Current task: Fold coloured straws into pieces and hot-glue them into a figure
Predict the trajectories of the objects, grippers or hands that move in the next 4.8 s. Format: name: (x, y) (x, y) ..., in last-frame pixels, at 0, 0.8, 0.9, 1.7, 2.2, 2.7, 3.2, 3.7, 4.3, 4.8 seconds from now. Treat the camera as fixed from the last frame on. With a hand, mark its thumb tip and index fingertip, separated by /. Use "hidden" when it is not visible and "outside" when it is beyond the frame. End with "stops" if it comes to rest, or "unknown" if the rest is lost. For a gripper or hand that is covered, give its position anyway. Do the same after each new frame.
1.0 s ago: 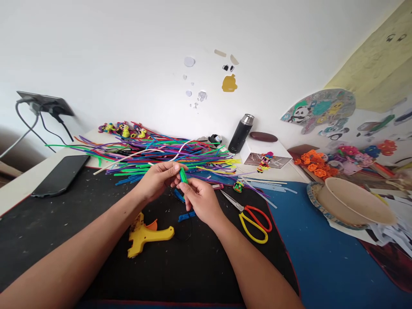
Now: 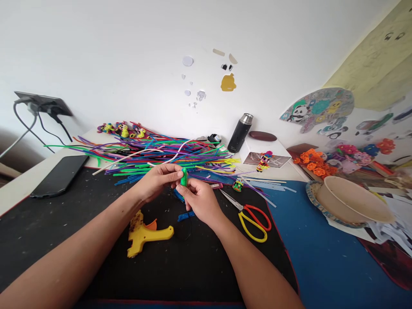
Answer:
yellow hot glue gun: (145, 234) (145, 234) (145, 234) (145, 234) (145, 234) (142, 235) (160, 201) (194, 172) (199, 169) (199, 169)
green folded straw bundle: (184, 177) (171, 161) (170, 161) (174, 165) (173, 164) (168, 159) (148, 145) (167, 157) (175, 165) (177, 166)
left hand: (184, 173)/(182, 176) (168, 155)/(166, 162) (168, 155)/(166, 163) (173, 159)/(171, 166) (172, 158)/(170, 165) (167, 153)/(165, 158) (144, 140)/(143, 145) (165, 153)/(162, 160) (174, 161)/(171, 165) (175, 162)/(171, 166)
right hand: (177, 186)/(177, 192) (191, 191)/(188, 191) (192, 194)/(188, 192) (192, 190)/(190, 192) (174, 200)/(175, 196) (139, 253)/(151, 225) (158, 211)/(161, 206) (193, 171)/(183, 180) (198, 167)/(191, 182) (197, 167)/(192, 185)

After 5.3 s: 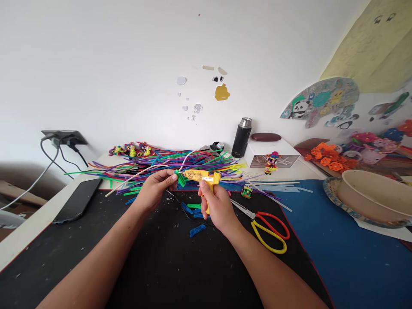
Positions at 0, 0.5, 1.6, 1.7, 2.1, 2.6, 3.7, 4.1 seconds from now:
green folded straw bundle: (181, 179) (181, 179) (179, 178) (179, 178) (178, 177) (177, 177) (174, 174) (172, 172)
left hand: (179, 175)/(176, 180) (179, 175)/(176, 181) (176, 175)/(174, 179) (176, 174)/(174, 179) (175, 174)/(174, 178) (174, 173)/(173, 178) (171, 171)/(170, 175) (169, 169)/(167, 175)

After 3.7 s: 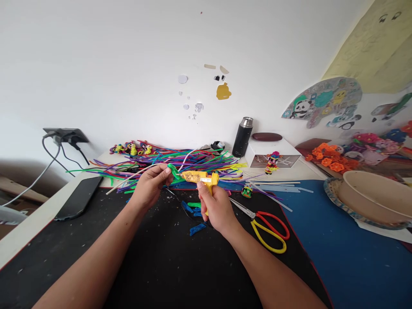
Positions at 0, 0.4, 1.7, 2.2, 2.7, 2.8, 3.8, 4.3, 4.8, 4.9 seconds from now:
yellow hot glue gun: (202, 180) (202, 180) (204, 180) (204, 179) (204, 179) (203, 179) (202, 180) (196, 185) (164, 225) (158, 235)
green folded straw bundle: (174, 173) (172, 171) (175, 174) (175, 175) (175, 175) (175, 175) (171, 170) (167, 167) (157, 162) (158, 162)
left hand: (172, 169)/(170, 174) (170, 168)/(168, 173) (172, 170)/(170, 174) (172, 171)/(171, 175) (172, 172)/(172, 176) (172, 171)/(171, 175) (168, 168)/(167, 171) (164, 165)/(162, 168) (153, 159)/(151, 163) (155, 160)/(153, 164)
right hand: (198, 180)/(201, 200) (198, 180)/(201, 201) (199, 179)/(197, 196) (199, 179)/(198, 197) (199, 180)/(199, 197) (199, 179)/(199, 198) (198, 180)/(198, 198) (190, 189)/(194, 203) (159, 241)/(172, 228) (155, 249)/(166, 230)

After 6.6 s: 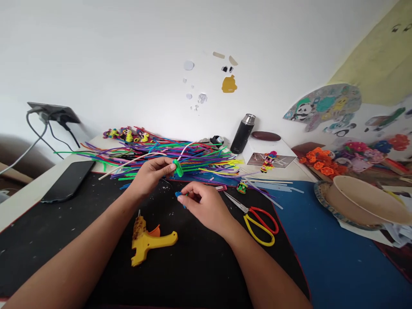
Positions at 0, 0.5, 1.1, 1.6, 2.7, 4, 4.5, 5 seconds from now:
green folded straw bundle: (178, 168) (188, 180) (189, 182) (190, 183) (187, 188) (193, 178) (192, 178) hidden
blue folded straw piece: (179, 195) (195, 179) (193, 181) (192, 181) (189, 190) (189, 177) stops
left hand: (177, 166)/(175, 168) (188, 178)/(185, 178) (190, 181)/(187, 180) (191, 182)/(187, 182) (191, 181)/(183, 190) (194, 180)/(192, 175) (194, 177)/(192, 179) (195, 176)/(190, 180)
right hand: (179, 198)/(182, 198) (194, 178)/(197, 181) (193, 180)/(196, 182) (192, 181)/(195, 183) (188, 184)/(191, 179) (195, 175)/(195, 178) stops

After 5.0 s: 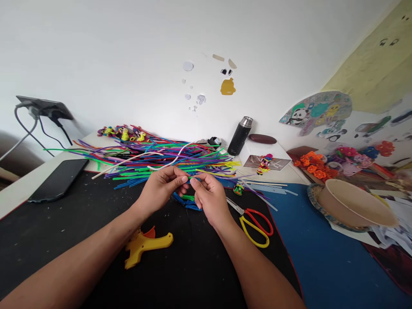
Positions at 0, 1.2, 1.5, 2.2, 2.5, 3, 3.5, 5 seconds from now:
left hand: (192, 177)/(187, 181) (190, 174)/(185, 179) (175, 161)/(185, 177) (181, 171)/(186, 176) (181, 174)/(187, 173) (180, 171)/(184, 176) (189, 188)/(186, 182) (193, 187)/(193, 185)
right hand: (191, 178)/(193, 182) (194, 174)/(194, 183) (193, 174)/(192, 182) (193, 174)/(193, 182) (194, 174)/(194, 182) (192, 176)/(191, 183) (194, 175)/(191, 181) (199, 171)/(195, 178)

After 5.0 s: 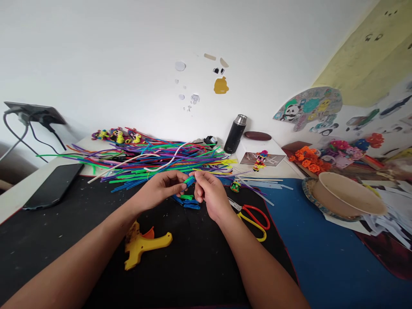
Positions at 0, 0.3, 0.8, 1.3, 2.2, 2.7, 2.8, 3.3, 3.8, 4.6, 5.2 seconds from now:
blue folded straw piece: (191, 182) (191, 183) (190, 182) (187, 184) (189, 183) (189, 175) (189, 176) (184, 185) (183, 187) (184, 186) (182, 189)
left hand: (189, 186)/(189, 184) (190, 187)/(190, 186) (190, 186)/(189, 183) (190, 190)/(192, 185) (190, 185)/(187, 193) (188, 180)/(191, 191) (188, 181)/(192, 192) (188, 182)/(187, 194) stops
right hand: (195, 170)/(192, 177) (192, 172)/(190, 177) (193, 171)/(191, 178) (192, 173)/(193, 178) (190, 174)/(192, 180) (194, 171)/(194, 180) (193, 171)/(194, 181) (192, 172)/(195, 182) (189, 175)/(192, 184) stops

